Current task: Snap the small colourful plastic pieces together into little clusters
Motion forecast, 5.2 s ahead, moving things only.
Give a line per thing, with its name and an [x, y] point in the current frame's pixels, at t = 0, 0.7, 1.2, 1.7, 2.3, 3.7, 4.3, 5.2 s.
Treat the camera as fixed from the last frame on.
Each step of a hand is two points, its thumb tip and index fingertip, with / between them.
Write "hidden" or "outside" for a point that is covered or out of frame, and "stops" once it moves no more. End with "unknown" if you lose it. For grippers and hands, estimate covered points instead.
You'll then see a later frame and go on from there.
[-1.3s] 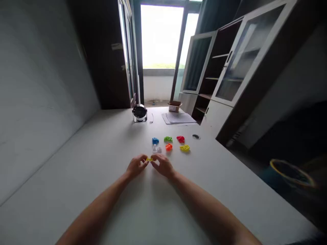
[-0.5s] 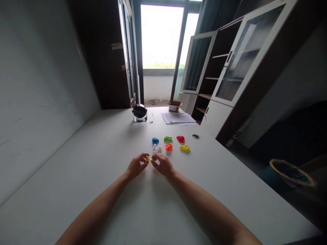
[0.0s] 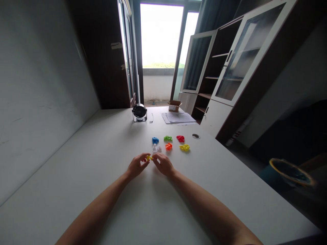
small yellow plastic piece: [149, 158] [149, 158] [150, 158] [150, 158] [158, 149] hidden hidden hidden
left hand: [148, 161]/[151, 155] [149, 160]/[149, 157] [148, 159]/[149, 161] [148, 159]/[149, 160] [147, 160]/[147, 163] [140, 158]/[140, 160] [141, 167]/[141, 154] [140, 177]/[142, 160]
right hand: [154, 159]/[153, 160] [152, 160]/[152, 157] [153, 160]/[152, 159] [154, 159]/[152, 158] [161, 151]/[160, 150] [173, 144]/[170, 145] [145, 176]/[143, 161] [146, 181]/[143, 161]

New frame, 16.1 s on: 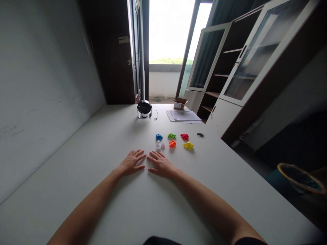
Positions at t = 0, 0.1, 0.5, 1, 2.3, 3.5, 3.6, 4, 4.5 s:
green plastic cluster: [172, 137] [172, 137] [172, 137] [172, 137] [172, 137] [171, 135] [171, 135] [171, 139] [165, 139]
red plastic cluster: [184, 137] [184, 137] [184, 137] [184, 137] [184, 137] [175, 133] [175, 133] [173, 135] [165, 135]
yellow plastic cluster: [189, 146] [189, 146] [189, 146] [189, 146] [189, 146] [178, 142] [177, 142] [174, 143] hidden

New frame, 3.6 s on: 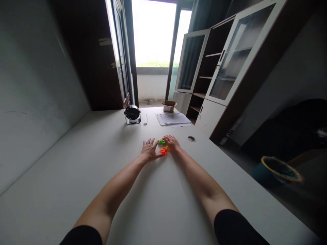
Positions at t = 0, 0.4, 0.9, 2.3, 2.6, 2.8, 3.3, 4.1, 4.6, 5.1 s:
blue plastic cluster: hidden [150, 143] hidden hidden [79, 162] [83, 162] [82, 161] stops
green plastic cluster: [161, 142] [161, 146] [154, 148] [96, 157] hidden hidden hidden [92, 161] stops
red plastic cluster: [166, 139] [163, 141] [155, 143] [102, 151] [103, 152] [101, 153] [98, 153] stops
orange plastic cluster: [163, 152] [162, 152] [156, 154] [100, 163] [105, 163] [103, 164] [100, 165] [96, 167] stops
yellow plastic cluster: [168, 148] [165, 150] hidden [103, 158] [106, 158] [108, 158] [106, 158] [102, 160] stops
left hand: [164, 154]/[159, 141] [166, 156]/[161, 141] [158, 157]/[155, 142] [104, 164]/[103, 154] [113, 163]/[112, 151] [117, 160]/[115, 151] [113, 161]/[111, 154] [124, 161]/[124, 155] [133, 178]/[133, 161] [132, 176]/[130, 161]
right hand: [165, 140]/[163, 139] [165, 139]/[163, 139] [158, 139]/[157, 138] [112, 144]/[109, 146] [123, 148]/[120, 150] [128, 154]/[125, 158] [125, 160]/[123, 163] [131, 156]/[130, 157] [138, 176]/[139, 161] [137, 179]/[139, 163]

